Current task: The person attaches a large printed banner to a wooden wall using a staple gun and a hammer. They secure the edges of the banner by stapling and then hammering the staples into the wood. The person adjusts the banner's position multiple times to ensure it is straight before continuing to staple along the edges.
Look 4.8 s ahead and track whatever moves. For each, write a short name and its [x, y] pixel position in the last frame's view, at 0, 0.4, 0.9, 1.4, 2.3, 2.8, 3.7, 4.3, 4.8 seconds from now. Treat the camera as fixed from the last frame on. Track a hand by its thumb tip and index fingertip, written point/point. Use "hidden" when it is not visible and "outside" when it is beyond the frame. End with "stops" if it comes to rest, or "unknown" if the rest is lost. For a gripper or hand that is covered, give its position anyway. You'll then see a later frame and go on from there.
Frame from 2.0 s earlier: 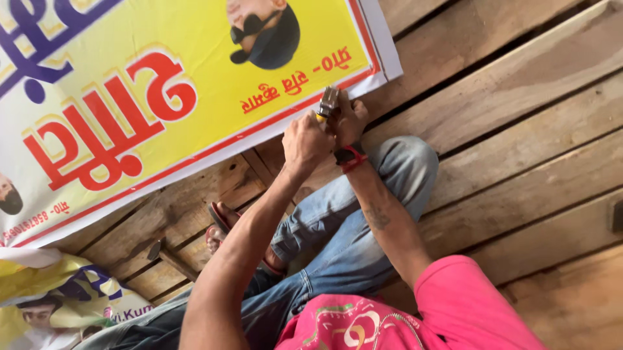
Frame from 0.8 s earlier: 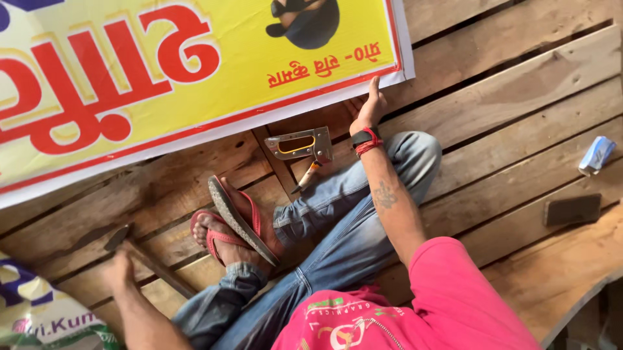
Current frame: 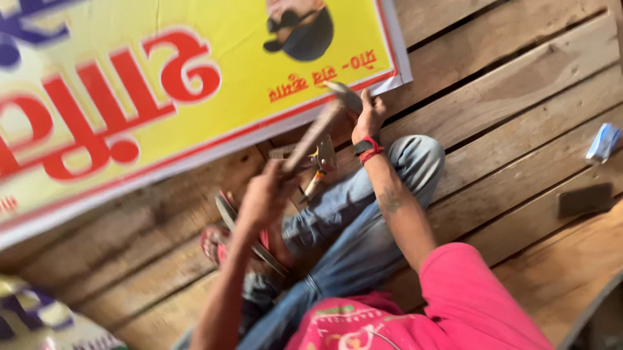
long-handled hammer: [304, 146] [312, 133] [309, 124] [275, 144] [172, 188] [214, 183] [174, 200] [188, 214] [180, 250]
large yellow and white banner with red border: [175, 83] [185, 81] [175, 86] [166, 91] [147, 94] [148, 93] [139, 104] [150, 114] [144, 112]
left hand: [299, 178]/[290, 163] [310, 156]/[319, 120] [300, 149]/[305, 117] [268, 166]/[274, 143] [179, 203]/[171, 189] [224, 193]/[216, 167] [193, 203]/[180, 194] [208, 215]/[198, 207] [195, 244]/[200, 246]
right hand: [367, 87]/[364, 93] [363, 87]/[359, 90] [364, 90]/[360, 97] [337, 100]/[335, 110] [326, 101]/[329, 108] [294, 116]/[296, 121] [244, 137]/[249, 140] [244, 132]/[258, 144] [230, 127]/[237, 136]

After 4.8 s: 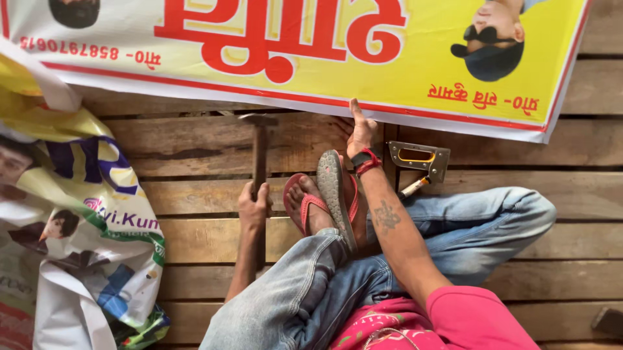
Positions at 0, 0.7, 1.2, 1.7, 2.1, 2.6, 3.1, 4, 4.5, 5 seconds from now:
long-handled hammer: [259, 180] [252, 191] stops
large yellow and white banner with red border: [292, 44] outside [311, 9] outside [359, 19] [334, 35] [345, 36] [352, 39] [356, 44] [356, 44]
left hand: [265, 183]/[265, 186] [258, 191]/[260, 200] [220, 87]/[225, 89] [237, 64]/[236, 66] [302, 114]/[304, 118] [275, 112]/[281, 126] [277, 123]/[280, 130] [276, 154]/[269, 154] [284, 160]/[272, 147] [358, 177]/[361, 158]
right hand: [354, 98]/[352, 108] [431, 73]/[429, 81] [404, 66]/[406, 75] [425, 68]/[433, 91] [478, 93]/[481, 101] [379, 112]/[380, 112] [339, 111]/[361, 129] [325, 118]/[336, 130] [333, 128]/[339, 134] [421, 164]/[422, 137]

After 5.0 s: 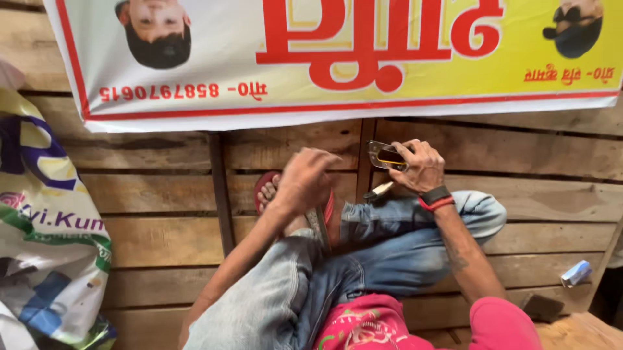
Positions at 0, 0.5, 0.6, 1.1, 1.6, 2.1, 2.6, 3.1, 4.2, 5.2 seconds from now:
metal staple gun with yellow trim: [387, 159] [329, 143] [314, 141] [262, 112] [282, 119] [305, 116] [311, 116] [313, 113] [184, 138] [233, 123]
large yellow and white banner with red border: [346, 49] [346, 49] [346, 49] [346, 49] [353, 43] [366, 44] [376, 43] [371, 45] [312, 46] [326, 38]
left hand: [333, 178]/[338, 159] [336, 177]/[342, 138] [330, 177]/[325, 140] [259, 177]/[249, 133] [269, 166]/[272, 146] [284, 156]/[277, 137] [286, 150]/[276, 142] [289, 145]/[277, 148] [215, 171]/[211, 162] [239, 160]/[225, 156]
right hand: [391, 165]/[394, 140] [341, 150]/[340, 124] [327, 151]/[325, 123] [319, 120]/[325, 135] [306, 113]/[327, 134] [302, 112]/[316, 137] [300, 112]/[299, 124] [299, 114]/[314, 138] [258, 109]/[276, 133] [253, 115]/[265, 136]

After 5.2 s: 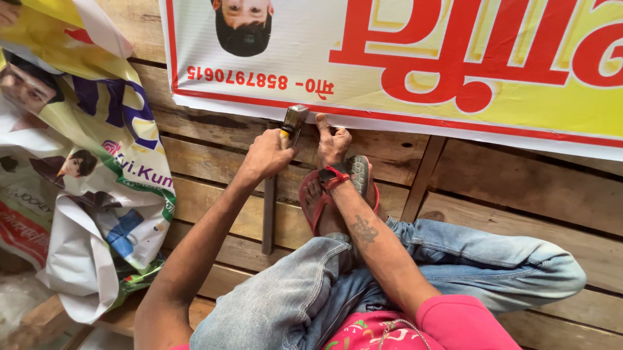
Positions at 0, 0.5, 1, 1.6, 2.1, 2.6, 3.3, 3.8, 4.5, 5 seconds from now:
metal staple gun with yellow trim: [293, 124] [289, 128] [290, 126] [298, 146] [214, 133] [242, 127] [240, 120] [242, 121] [247, 121] [223, 142]
large yellow and white banner with red border: [409, 56] [407, 60] [405, 64] [402, 45] [388, 47] [377, 50] [382, 58] [380, 59] [372, 70] [359, 58]
left hand: [296, 149]/[284, 142] [287, 156]/[285, 135] [288, 150]/[280, 145] [296, 170]/[289, 164] [228, 160]/[230, 152] [243, 156]/[238, 149] [238, 145]/[234, 145] [236, 146]/[234, 153] [249, 134]/[245, 135] [228, 163]/[225, 156]
right hand: [319, 108]/[326, 130] [314, 111]/[322, 135] [313, 112]/[325, 137] [317, 110]/[324, 124] [266, 109]/[272, 116] [266, 104]/[275, 118] [262, 102]/[277, 130] stops

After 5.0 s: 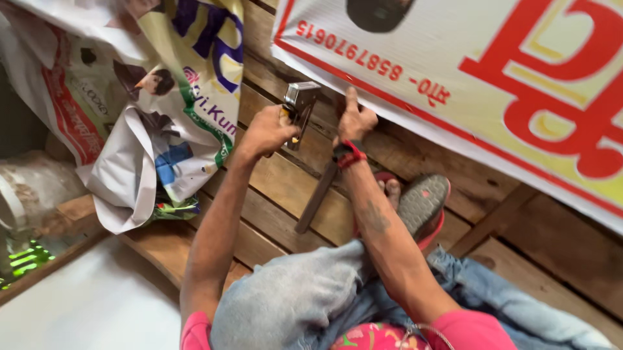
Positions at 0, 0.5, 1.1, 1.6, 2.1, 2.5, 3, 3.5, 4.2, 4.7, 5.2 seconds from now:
metal staple gun with yellow trim: [299, 107] [278, 82] [271, 75] [279, 80] [283, 81] [284, 81] [283, 81] [286, 81] [268, 116] [283, 85] [267, 96]
large yellow and white banner with red border: [477, 70] [474, 68] [469, 67] [464, 71] [463, 71] [459, 71] [457, 73] [457, 75] [465, 69] [468, 65] [469, 62]
left hand: [297, 130]/[295, 121] [274, 108]/[272, 97] [267, 105]/[264, 95] [274, 105]/[270, 98] [277, 109]/[272, 102] [274, 110]/[272, 101] [271, 106]/[270, 103] [283, 104]/[275, 104] [268, 136]/[260, 133] [287, 114]/[278, 105] [274, 114]/[269, 109]
right hand: [351, 84]/[350, 110] [316, 64]/[320, 75] [313, 67]/[321, 83] [311, 71]/[312, 77] [310, 71]/[309, 80] [309, 77]/[309, 79] [308, 78]/[311, 78] [308, 78]/[305, 88] [311, 67]/[313, 78] stops

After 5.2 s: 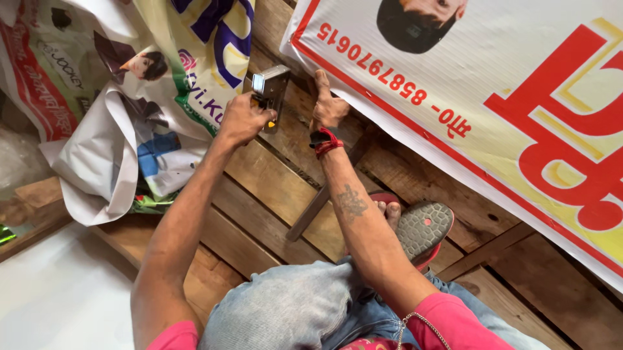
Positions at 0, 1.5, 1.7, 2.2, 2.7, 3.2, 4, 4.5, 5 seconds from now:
metal staple gun with yellow trim: [270, 91] [282, 80] [280, 78] [290, 78] [288, 78] [286, 100] [294, 77] [285, 77] [292, 77]
large yellow and white banner with red border: [487, 89] [489, 91] [486, 91] [483, 94] [473, 101] [486, 85] [499, 86] [491, 90] [493, 90]
left hand: [275, 113]/[270, 105] [273, 111]/[275, 103] [273, 104]/[272, 95] [272, 103]/[271, 106] [284, 99]/[278, 99] [282, 122]/[270, 120] [295, 104]/[286, 91] [291, 94]/[281, 92] [284, 105]/[282, 95]
right hand: [320, 66]/[323, 79] [320, 64]/[324, 92] [319, 67]/[326, 99] [316, 70]/[322, 77] [314, 78]/[321, 78] [318, 67]/[328, 68] [323, 64]/[322, 73] [319, 68]/[319, 90] [318, 68]/[321, 91]

